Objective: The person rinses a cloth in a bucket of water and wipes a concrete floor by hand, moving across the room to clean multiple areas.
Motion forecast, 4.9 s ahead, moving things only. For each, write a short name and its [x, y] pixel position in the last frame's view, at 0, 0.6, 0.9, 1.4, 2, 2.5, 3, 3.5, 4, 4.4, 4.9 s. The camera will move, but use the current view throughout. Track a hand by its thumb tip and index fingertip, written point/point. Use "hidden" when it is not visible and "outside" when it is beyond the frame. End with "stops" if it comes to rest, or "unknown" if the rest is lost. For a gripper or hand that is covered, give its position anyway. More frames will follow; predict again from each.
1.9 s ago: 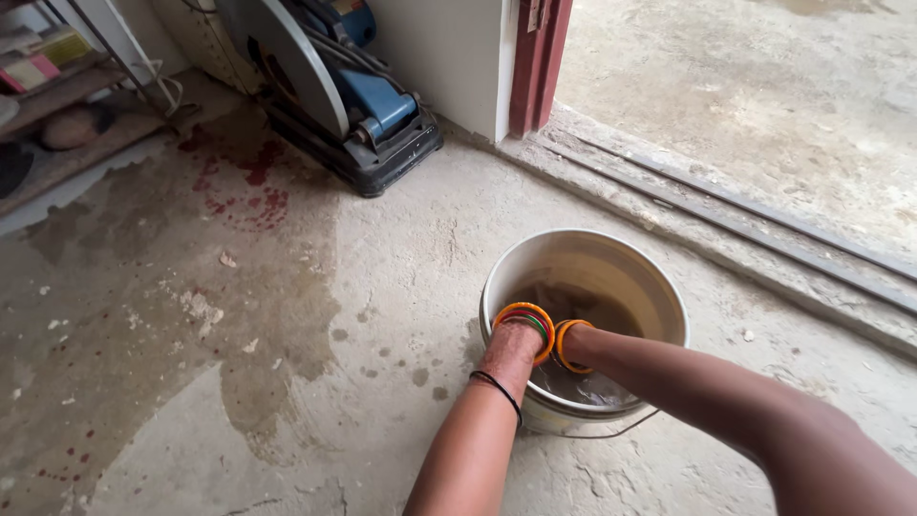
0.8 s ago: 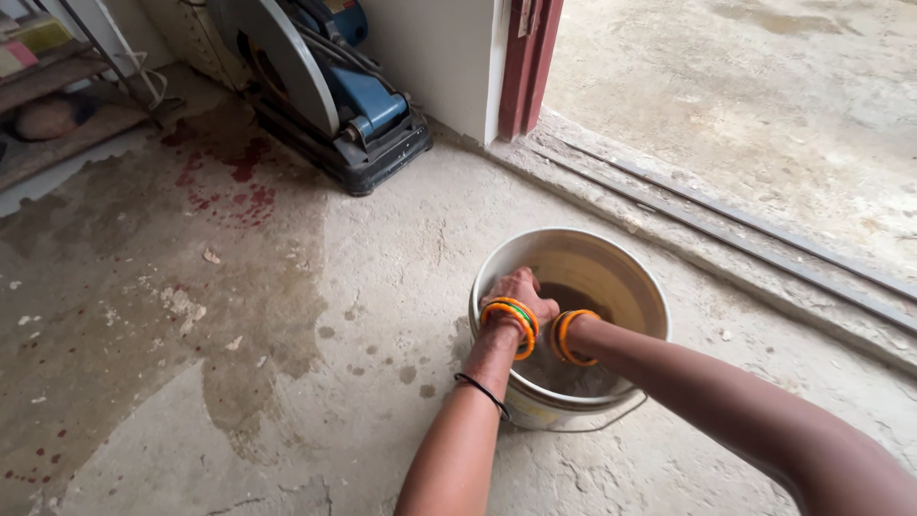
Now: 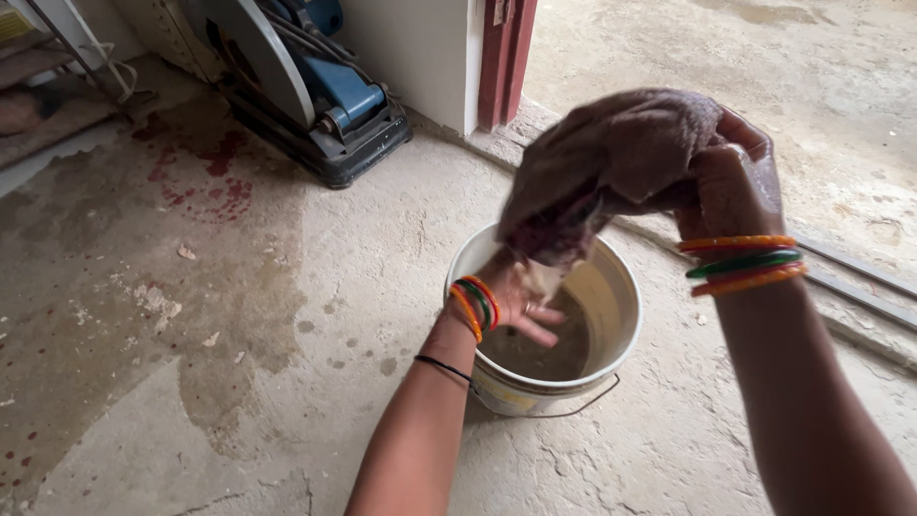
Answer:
red and mauve cloth: [602, 165] [553, 260] [549, 268] [573, 259] outside hidden hidden hidden hidden hidden hidden
left hand: [519, 230]/[547, 266] [531, 235]/[533, 238] [524, 238]/[531, 236] [548, 237]/[540, 246] outside unknown
right hand: [665, 162]/[652, 123] [586, 259]/[586, 232] [580, 259]/[571, 247] [592, 248]/[582, 245] outside unknown

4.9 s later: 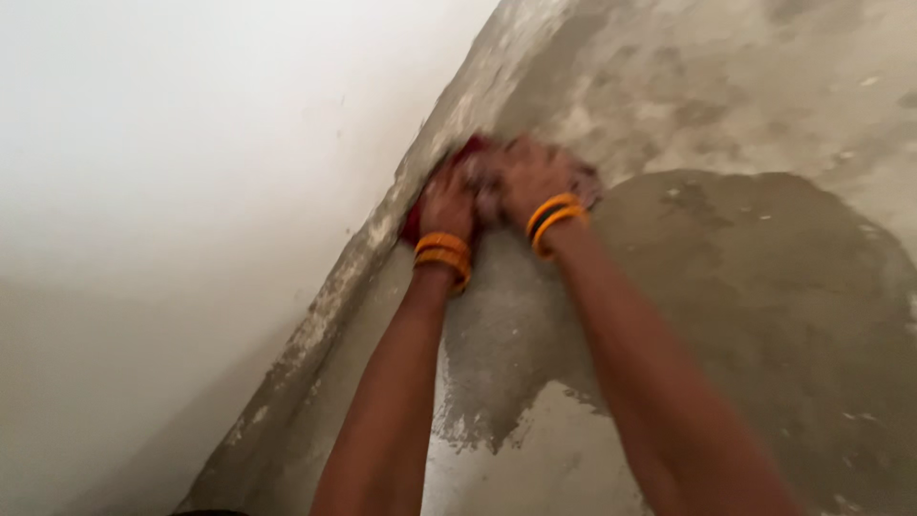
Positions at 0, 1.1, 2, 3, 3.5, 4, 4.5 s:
red and mauve cloth: [490, 186] outside outside outside outside outside outside
left hand: [466, 186]/[468, 159] outside outside outside outside outside outside
right hand: [496, 188]/[489, 160] outside outside outside outside outside outside

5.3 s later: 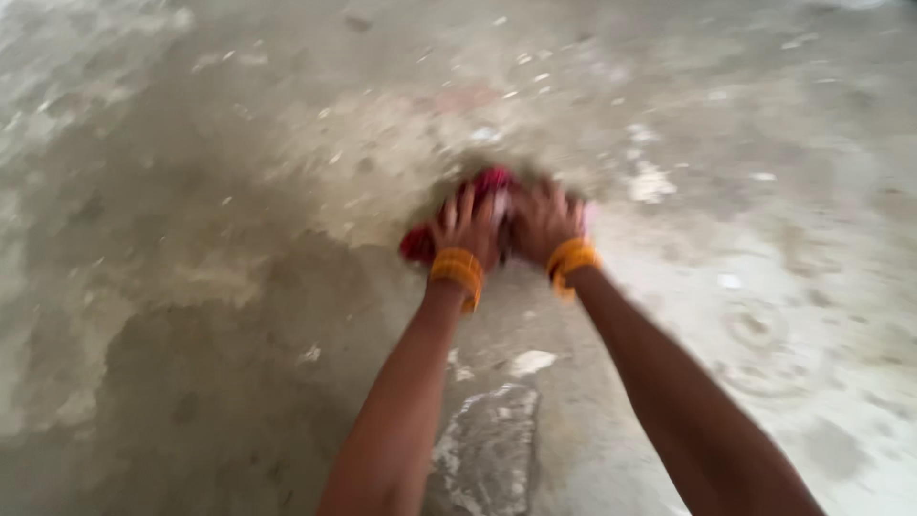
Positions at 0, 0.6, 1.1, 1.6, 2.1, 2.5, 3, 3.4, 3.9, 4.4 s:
red and mauve cloth: [499, 215] [665, 350] [687, 292] [800, 391] [834, 458] outside outside outside [797, 332] [440, 302]
left hand: [496, 237]/[492, 198] [661, 366]/[686, 328] [688, 306]/[694, 264] [784, 406]/[816, 369] [816, 479]/[852, 439] outside outside outside [777, 352]/[812, 328] [437, 320]/[443, 287]
right hand: [506, 236]/[509, 202] [670, 372]/[692, 333] [685, 307]/[703, 273] [812, 412]/[842, 377] [842, 484]/[874, 448] outside outside outside [789, 360]/[803, 328] [451, 310]/[464, 269]

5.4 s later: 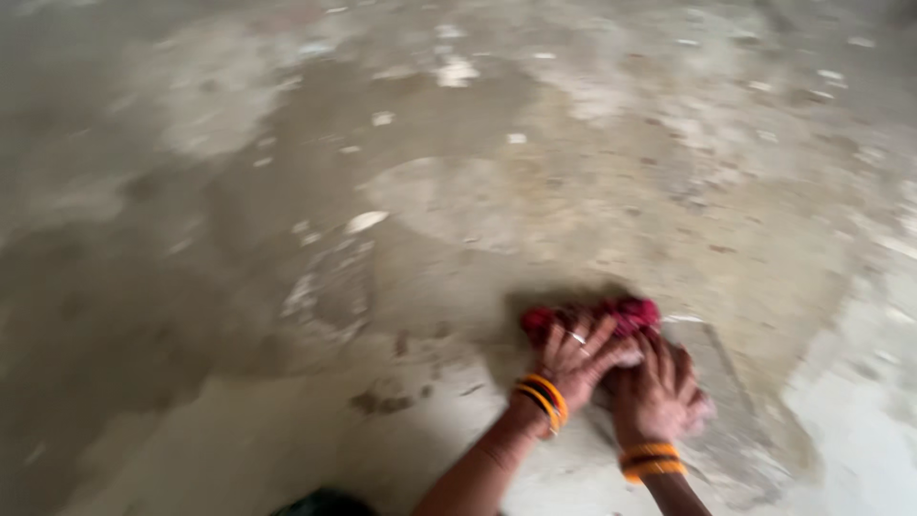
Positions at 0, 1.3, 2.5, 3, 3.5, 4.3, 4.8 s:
red and mauve cloth: [616, 341] [6, 457] [92, 428] outside outside [207, 433] outside
left hand: [589, 367]/[628, 346] [6, 491]/outside [126, 448]/[90, 430] outside outside [221, 436]/[193, 434] outside
right hand: [624, 373]/[640, 339] [23, 445]/[2, 440] [145, 420]/[117, 402] outside outside [235, 442]/[193, 439] outside

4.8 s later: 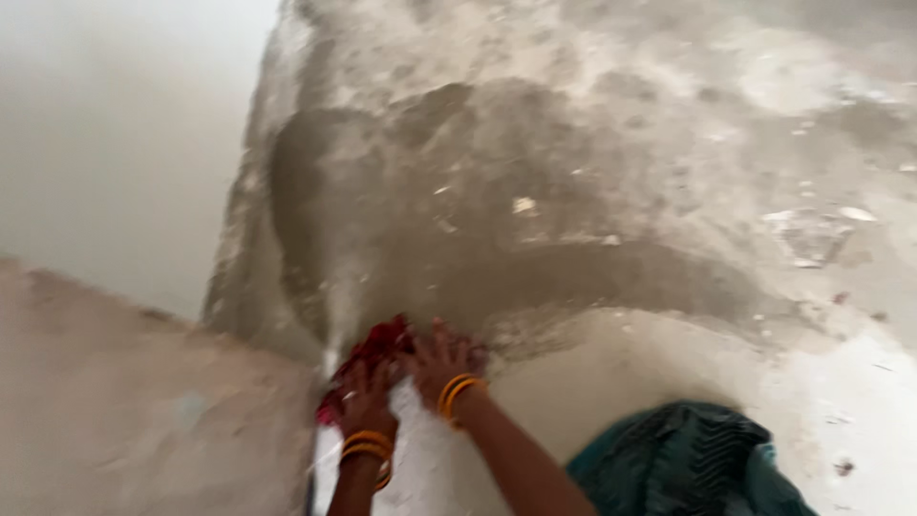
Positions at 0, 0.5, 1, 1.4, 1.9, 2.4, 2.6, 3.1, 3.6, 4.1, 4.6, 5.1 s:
red and mauve cloth: [394, 365] [404, 391] [729, 401] outside outside outside outside outside outside stops
left hand: [378, 407]/[381, 364] [370, 394]/[365, 355] [684, 433]/[723, 392] outside outside outside outside outside outside outside outside outside
right hand: [424, 390]/[399, 357] [421, 413]/[408, 382] [732, 427]/[744, 401] outside outside outside outside outside outside outside outside outside

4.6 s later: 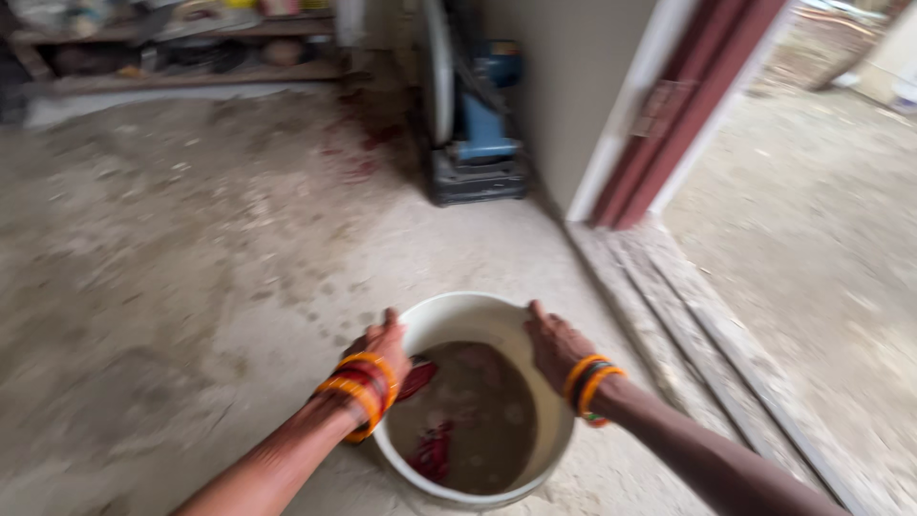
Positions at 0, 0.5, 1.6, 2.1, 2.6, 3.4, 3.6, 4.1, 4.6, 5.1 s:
red and mauve cloth: [437, 416] [437, 416] [437, 416] [100, 290] [147, 307] [171, 279] [164, 266] [114, 214] [121, 258] [114, 253]
white plastic bucket: [470, 401] [279, 274] [117, 273] [106, 271] stops
left hand: [404, 328]/[392, 339] [207, 213]/[216, 239] [79, 261]/[64, 246] [119, 317]/[103, 274] [150, 305]/[150, 298] [175, 246]/[181, 269] [162, 232]/[173, 257] [74, 202]/[138, 199] [118, 206]/[142, 223] [139, 235]/[139, 228]
right hand: [535, 341]/[536, 317] [356, 207]/[355, 194] [191, 223]/[172, 214] [178, 286]/[162, 278] [171, 316]/[176, 312] [167, 277]/[183, 274] [148, 226]/[154, 213] [149, 176]/[151, 169] [144, 229]/[172, 225] [140, 237]/[146, 223]

